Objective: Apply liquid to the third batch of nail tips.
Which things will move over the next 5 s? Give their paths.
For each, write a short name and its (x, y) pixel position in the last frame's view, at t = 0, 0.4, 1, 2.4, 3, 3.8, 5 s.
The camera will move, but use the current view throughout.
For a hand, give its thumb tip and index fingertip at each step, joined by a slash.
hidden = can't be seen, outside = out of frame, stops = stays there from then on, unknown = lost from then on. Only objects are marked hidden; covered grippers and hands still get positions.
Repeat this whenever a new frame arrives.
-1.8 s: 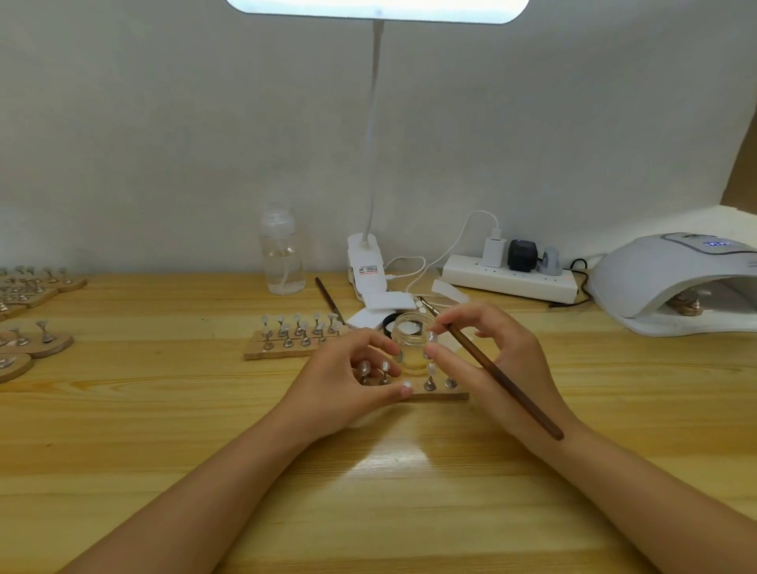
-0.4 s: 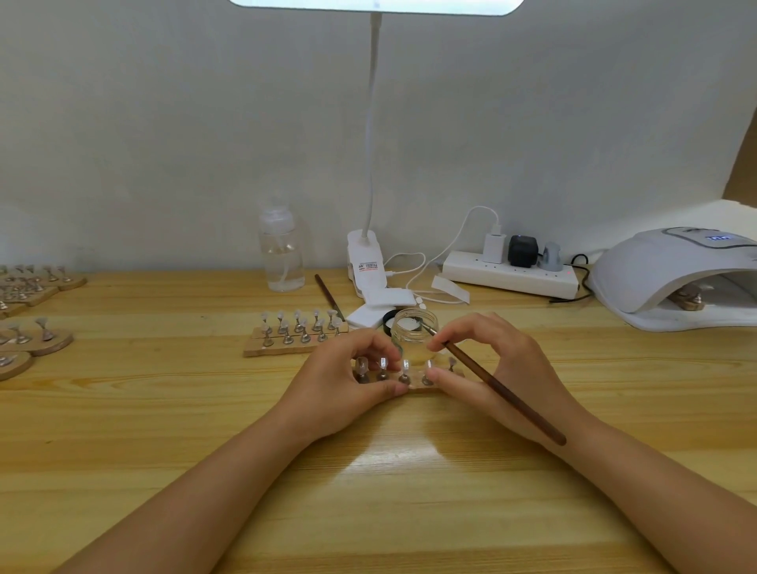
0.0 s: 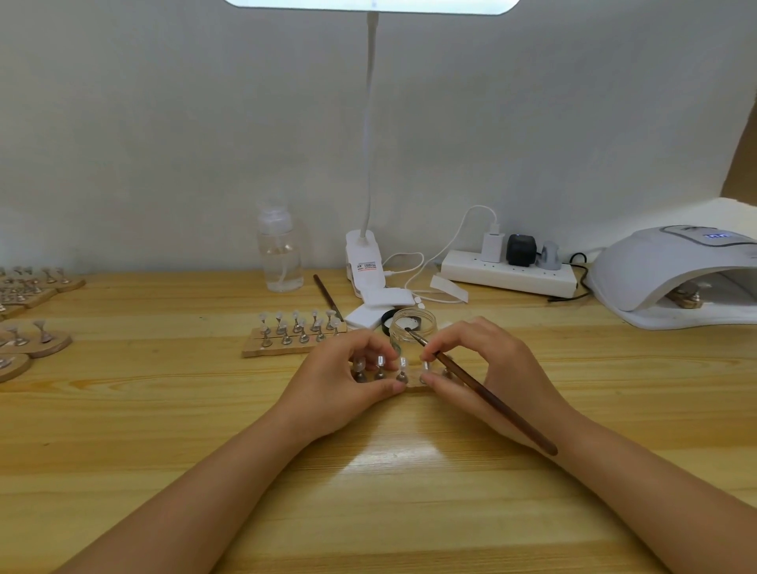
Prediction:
wooden-handled nail brush: (481, 392) (480, 392) (489, 381) (465, 258) (513, 254) (498, 342) (493, 334)
nail tip on metal stand: (425, 370) (423, 357) (399, 341) (390, 337) (390, 335) (388, 332) (390, 338)
left hand: (406, 385)/(402, 362) (418, 377)/(407, 338) (407, 348)/(412, 334) (393, 344)/(399, 335) (389, 342)/(397, 333) stops
right hand: (418, 377)/(419, 354) (418, 362)/(421, 340) (423, 341)/(422, 325) (413, 249)/(444, 272) (469, 220)/(476, 264) (449, 288)/(412, 332) (438, 285)/(415, 340)

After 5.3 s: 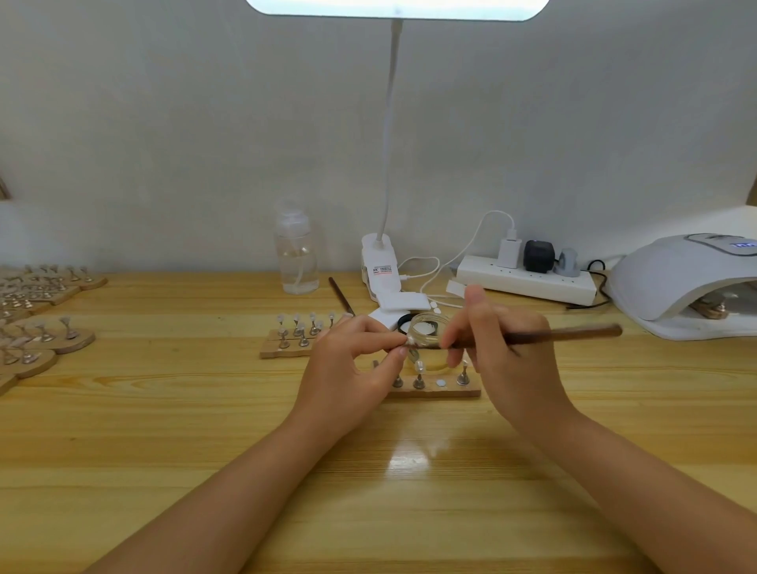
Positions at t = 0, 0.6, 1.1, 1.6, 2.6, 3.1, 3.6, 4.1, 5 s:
wooden-handled nail brush: (518, 337) (521, 335) (520, 353) (513, 361) (523, 358) (495, 370) (510, 372) (508, 374) (502, 380)
right hand: (466, 290)/(436, 344) (470, 283)/(441, 345) (473, 294)/(439, 327) (464, 307)/(427, 352) (477, 295)/(446, 316) (450, 316)/(421, 341) (459, 316)/(423, 355) (456, 319)/(422, 366) (457, 321)/(419, 354)

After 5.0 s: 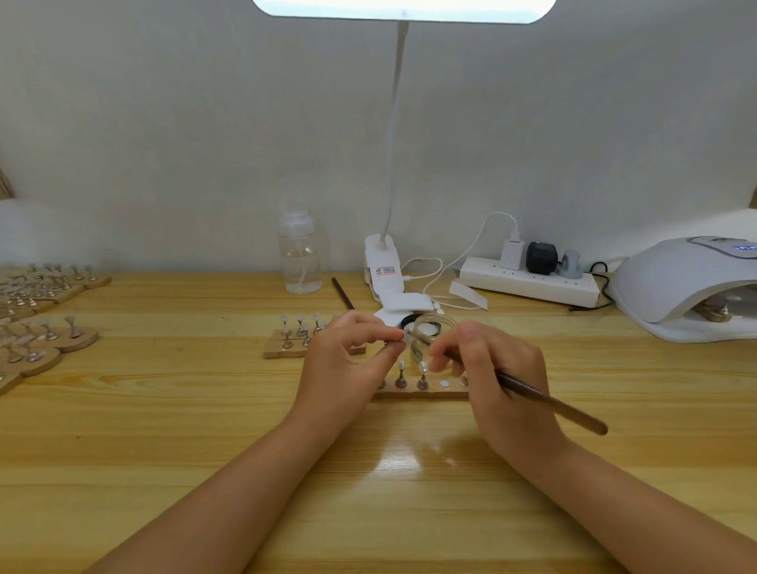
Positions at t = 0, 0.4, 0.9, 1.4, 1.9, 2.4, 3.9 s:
wooden-handled nail brush: (507, 381) (500, 380) (502, 386) (513, 391) (520, 389) (517, 387) (514, 386)

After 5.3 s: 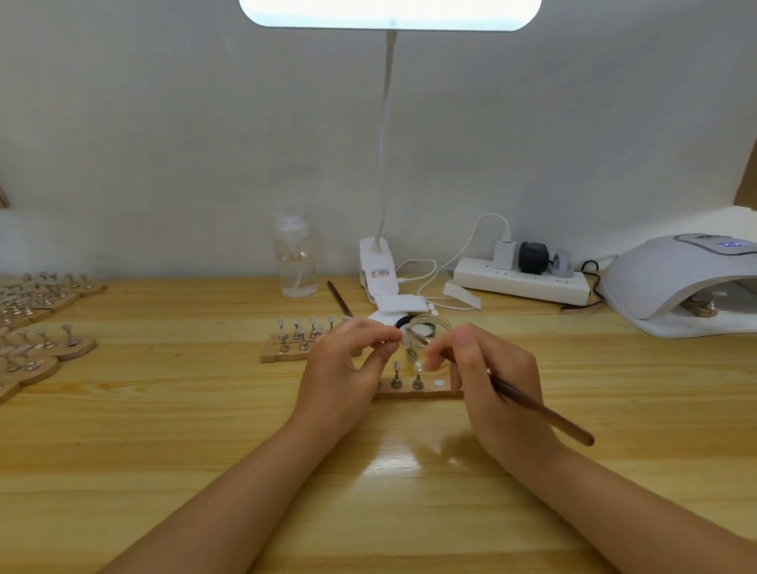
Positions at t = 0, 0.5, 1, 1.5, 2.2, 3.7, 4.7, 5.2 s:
wooden-handled nail brush: (498, 385) (506, 381) (496, 382) (513, 380) (513, 373) (501, 374) (515, 375) (505, 370)
right hand: (453, 328)/(421, 357) (459, 329)/(422, 368) (460, 325)/(422, 352) (472, 326)/(428, 369) (475, 318)/(432, 355) (463, 323)/(427, 358) (474, 323)/(435, 372) (457, 319)/(429, 363)

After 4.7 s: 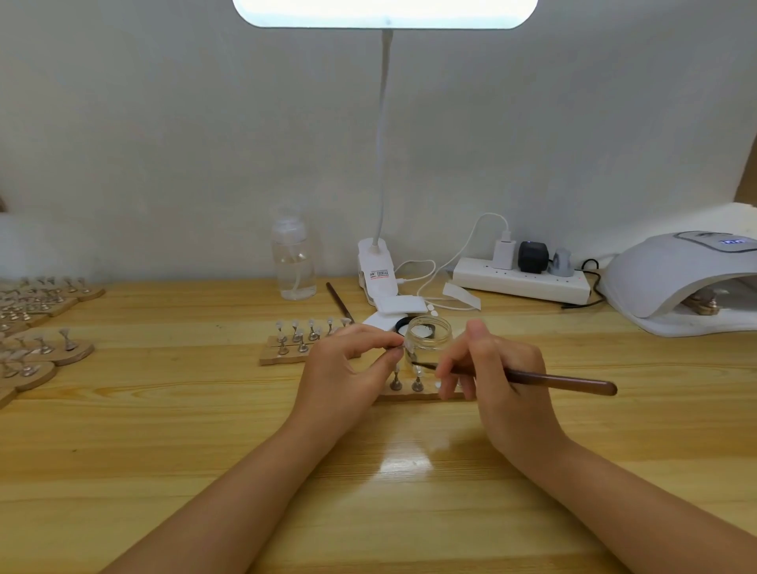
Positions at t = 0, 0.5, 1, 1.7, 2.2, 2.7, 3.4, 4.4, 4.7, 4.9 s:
wooden-handled nail brush: (515, 376) (505, 372) (468, 375) (506, 363) (498, 381) (529, 360) (517, 368) (488, 377) (476, 386) (485, 377)
nail tip on metal stand: (407, 346) (403, 345) (411, 349) (445, 338) (443, 372) stops
nail tip on metal stand: (462, 374) (462, 374) (462, 374) (462, 374) (462, 374) (462, 374) (461, 372) (434, 343) (421, 349) (415, 344)
left hand: (402, 352)/(415, 339) (404, 351)/(414, 339) (415, 361)/(421, 345) (432, 386)/(420, 336) (425, 391)/(413, 345) (423, 390)/(413, 346) (420, 389)/(409, 347) (447, 378)/(436, 334) (427, 359)/(429, 331) (419, 354)/(425, 340)
right hand: (473, 324)/(434, 374) (456, 320)/(428, 365) (401, 369)/(409, 333) (436, 346)/(443, 328) (432, 374)/(434, 356) (468, 354)/(466, 337) (456, 366)/(456, 351) (425, 347)/(436, 327) (410, 358)/(419, 332) (428, 339)/(426, 322)

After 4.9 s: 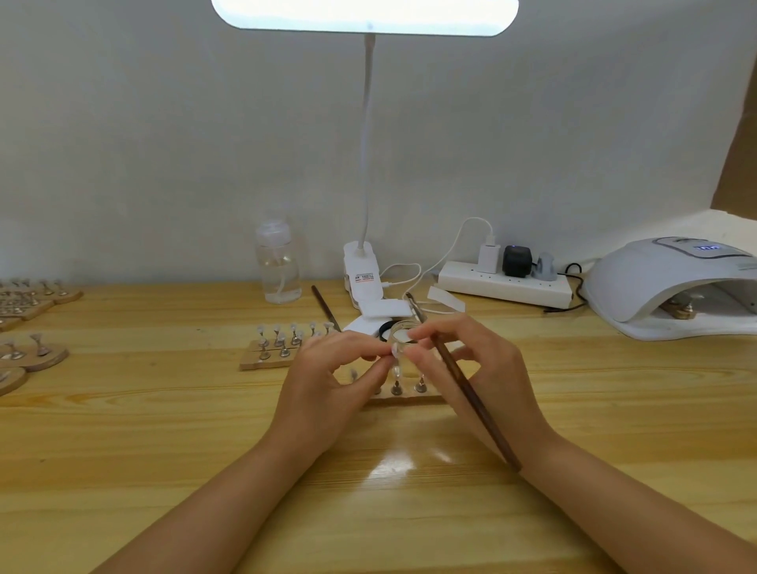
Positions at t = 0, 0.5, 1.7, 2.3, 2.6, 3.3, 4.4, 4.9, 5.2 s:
wooden-handled nail brush: (462, 383) (463, 278) (490, 272) (479, 328) (486, 356) (479, 358) (482, 354) (486, 376) (476, 388)
nail tip on metal stand: (394, 350) (379, 343) (384, 346) (383, 342) (383, 343) (384, 345) (383, 346) (378, 350) (378, 351)
left hand: (399, 360)/(404, 345) (381, 352)/(388, 344) (383, 355)/(392, 348) (379, 353)/(392, 341) (379, 353)/(393, 338) (382, 352)/(393, 336) (380, 354)/(393, 340) (380, 354)/(380, 350) (380, 355)/(378, 352)
right hand: (406, 345)/(405, 328) (413, 269)/(422, 292) (448, 257)/(472, 281) (429, 293)/(406, 299) (434, 300)/(407, 337) (430, 305)/(407, 345) (435, 296)/(408, 340) (454, 318)/(414, 348) (437, 327)/(402, 360)

